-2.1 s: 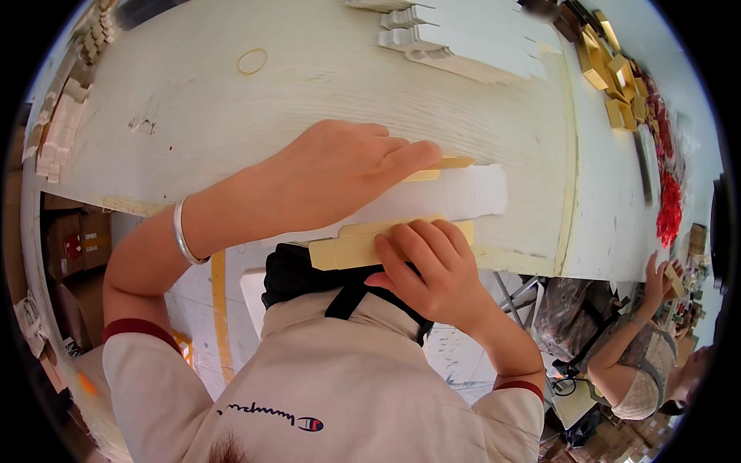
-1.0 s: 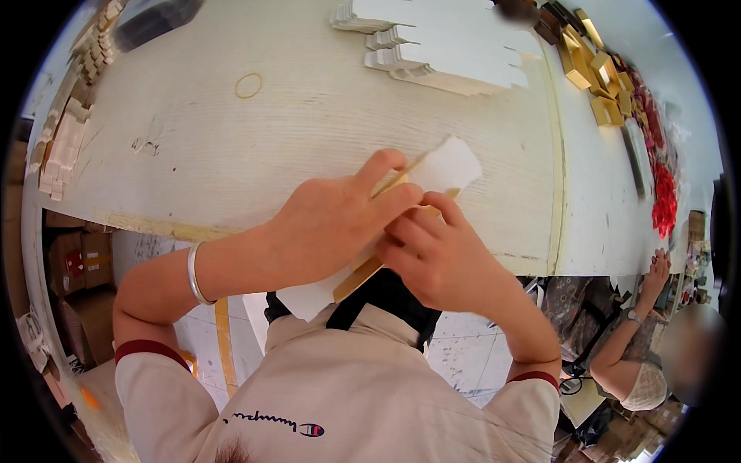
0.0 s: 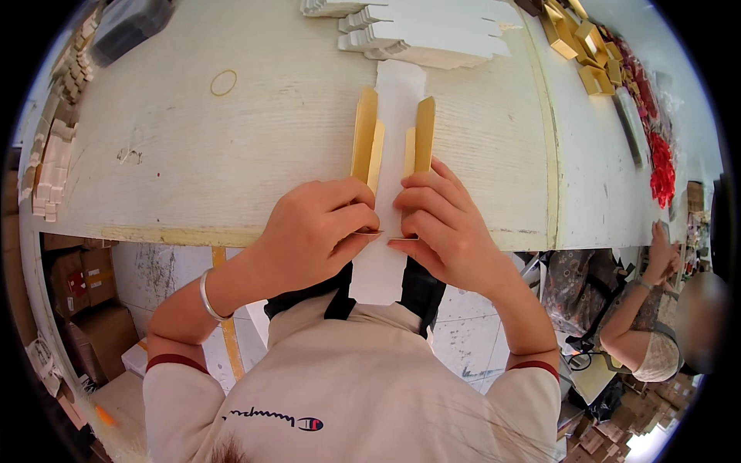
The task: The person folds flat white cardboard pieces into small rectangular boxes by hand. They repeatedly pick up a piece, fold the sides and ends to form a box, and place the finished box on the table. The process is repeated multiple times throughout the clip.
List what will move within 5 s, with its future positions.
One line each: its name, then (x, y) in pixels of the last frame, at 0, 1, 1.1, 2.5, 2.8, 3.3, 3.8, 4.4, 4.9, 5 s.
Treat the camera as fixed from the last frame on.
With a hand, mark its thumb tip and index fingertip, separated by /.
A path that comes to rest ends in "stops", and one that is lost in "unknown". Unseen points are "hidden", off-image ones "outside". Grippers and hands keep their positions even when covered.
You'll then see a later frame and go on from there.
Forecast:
white and gold cardboard box: (391, 179) (391, 176) (393, 176) (394, 165) (394, 165) (393, 163) (391, 161) (400, 166) (408, 181) (409, 180)
left hand: (369, 236)/(366, 229) (374, 239)/(386, 231) (377, 242)/(391, 230) (376, 234)/(383, 216) (373, 245)/(383, 223) (354, 242)/(369, 220) (359, 249)/(376, 232) (373, 253)/(355, 251) (336, 235)/(339, 215) (343, 211)/(354, 182)
right hand: (394, 246)/(410, 232) (416, 260)/(410, 246) (413, 260)/(404, 247) (406, 228)/(411, 206) (401, 240)/(405, 220) (400, 245)/(393, 230) (392, 249)/(381, 227) (400, 257)/(402, 246) (438, 223)/(437, 209) (424, 229)/(419, 212)

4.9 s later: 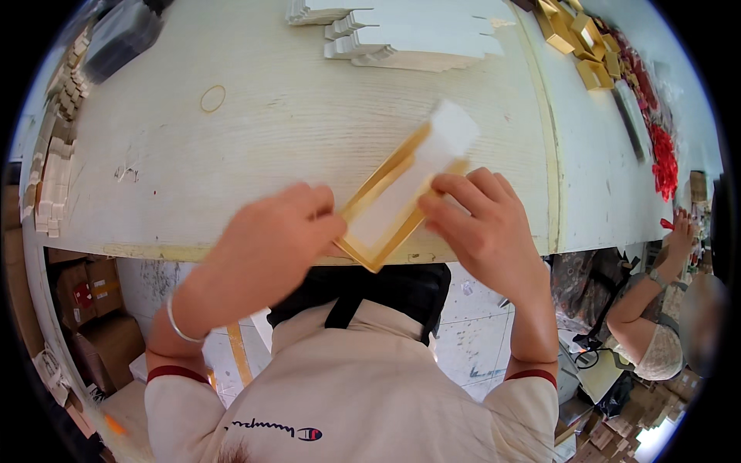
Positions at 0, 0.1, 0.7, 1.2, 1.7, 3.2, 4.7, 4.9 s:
white and gold cardboard box: (402, 191) (403, 188) (359, 202) (359, 190) (364, 181) (376, 161) (391, 190) (389, 199)
left hand: (332, 247)/(333, 227) (337, 224)/(346, 196) (334, 280)/(335, 258) (358, 258)/(361, 250) (364, 251)/(365, 244) (347, 232)/(356, 210) (364, 280)/(348, 243) (360, 278)/(341, 237)
right hand: (434, 231)/(432, 218) (420, 238)/(414, 221) (410, 275)/(388, 248) (380, 250)/(399, 247) (410, 263)/(391, 254) (383, 231)/(378, 207) (437, 219)/(422, 194) (449, 211)/(439, 201)

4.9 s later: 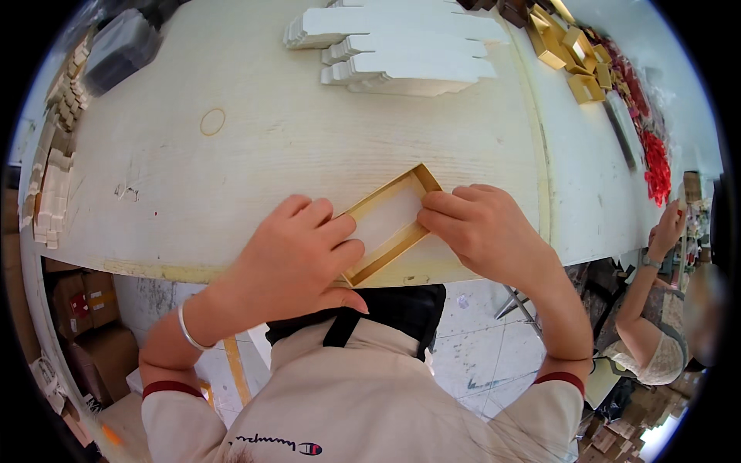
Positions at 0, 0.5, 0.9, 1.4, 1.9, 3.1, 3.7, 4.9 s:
white and gold cardboard box: (386, 223) (415, 216) (614, 84) (614, 84) (614, 84) hidden hidden hidden
white and gold cardboard box: hidden (403, 33) (403, 33) (406, 30) (438, 64) (370, 216) (359, 244) (353, 230)
left hand: (358, 299)/(339, 260) (363, 282)/(335, 230) (391, 96)/(408, 59) (399, 83)/(401, 58) (392, 100)/(413, 87) (349, 270)/(350, 248) (332, 211)/(351, 199) (321, 214)/(347, 196)
right hand: (444, 233)/(434, 223) (487, 232)/(472, 222) (578, 109)/(586, 84) (478, 109)/(481, 80) (506, 115)/(507, 92) (398, 277)/(387, 253) (388, 298)/(387, 289) (371, 255)/(385, 246)

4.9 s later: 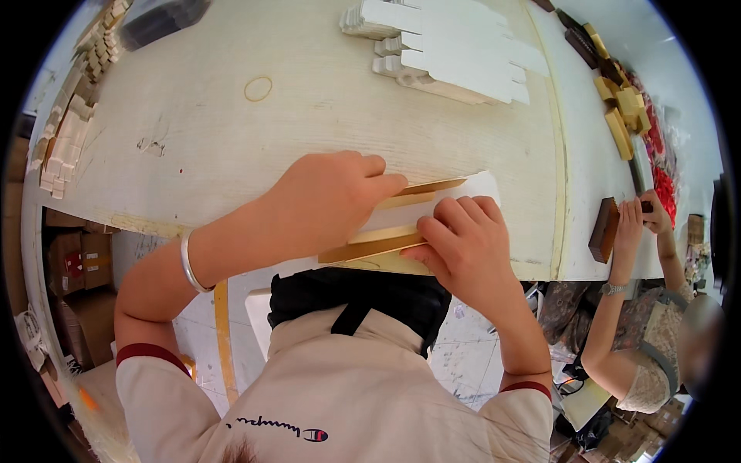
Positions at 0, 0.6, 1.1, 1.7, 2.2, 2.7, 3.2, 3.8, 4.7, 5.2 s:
white and gold cardboard box: (388, 220) (396, 206) (405, 207) (406, 202) (411, 199) (410, 193) (408, 188) (408, 187) (410, 186) (422, 203)
left hand: (364, 198)/(392, 184) (359, 202)/(394, 168) (350, 280)/(367, 254) (392, 260)/(384, 255) (385, 252)/(383, 239) (390, 250)/(391, 247) (381, 235)/(392, 206) (372, 267)/(390, 245) (371, 265)/(380, 255) (371, 286)/(365, 253)
right hand: (407, 245)/(421, 237) (405, 270)/(396, 258) (407, 268)/(419, 266) (417, 287)/(415, 274) (414, 283)/(409, 266) (409, 273)/(413, 260) (405, 258)/(411, 231) (413, 275)/(409, 245) (415, 268)/(416, 260) (397, 281)/(396, 267)

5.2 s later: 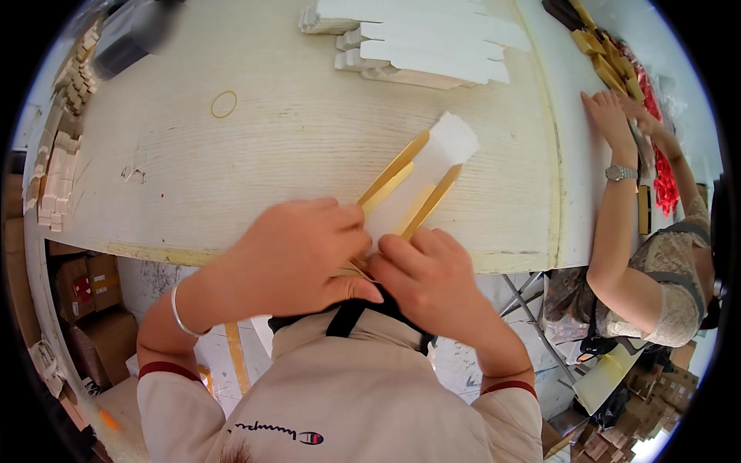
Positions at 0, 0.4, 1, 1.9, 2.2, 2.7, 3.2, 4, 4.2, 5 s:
white and gold cardboard box: (403, 199) (390, 194) (375, 205) (376, 188) (374, 182) (375, 174) (378, 173) (378, 176) (380, 179) (365, 174)
left hand: (358, 289)/(348, 256) (353, 219)/(363, 190) (350, 266)/(346, 254) (382, 257)/(382, 230) (399, 305)/(389, 205) (366, 244)/(372, 204) (353, 240)/(356, 199) (345, 248)/(359, 240) (340, 255)/(358, 243) (357, 242)/(345, 235)
right hand: (386, 280)/(383, 267) (402, 265)/(413, 251) (407, 258)/(413, 245) (408, 266)/(393, 243) (412, 266)/(392, 239) (386, 241)/(383, 209) (389, 237)/(395, 222) (406, 250)/(390, 236) (410, 253)/(401, 243) (380, 255)/(366, 242)

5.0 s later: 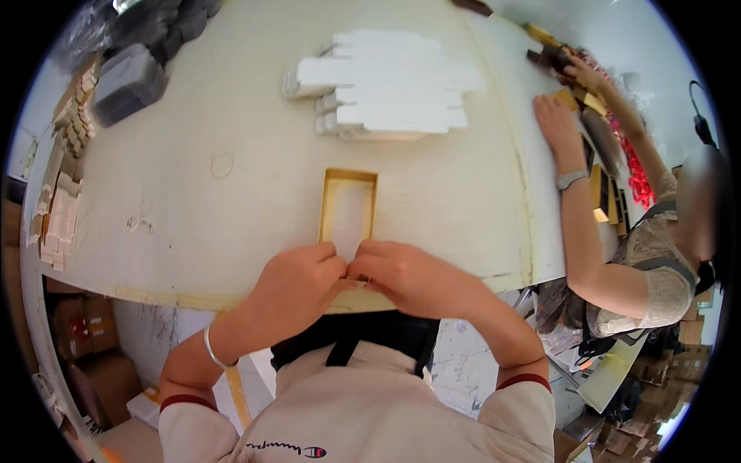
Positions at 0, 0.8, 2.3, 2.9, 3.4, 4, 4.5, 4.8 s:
white and gold cardboard box: (347, 222) (527, 52) hidden hidden hidden hidden hidden hidden
white and gold cardboard blank: (388, 79) (388, 79) (387, 99) (375, 237) (368, 229) (370, 240) (373, 252) (378, 255)
left hand: (346, 282)/(334, 276) (303, 278)/(303, 263) (363, 148)/(356, 155) (348, 317)/(352, 311) (359, 278)/(350, 277) (365, 310)/(370, 290) (356, 297)/(359, 292) (352, 306)/(352, 302)
right hand: (366, 291)/(353, 280) (524, 89)/(531, 37) (427, 100)/(423, 94) (395, 318)/(396, 308) (406, 273)/(414, 270) (398, 307)/(400, 286) (403, 299)/(408, 295) (407, 310)/(404, 305)

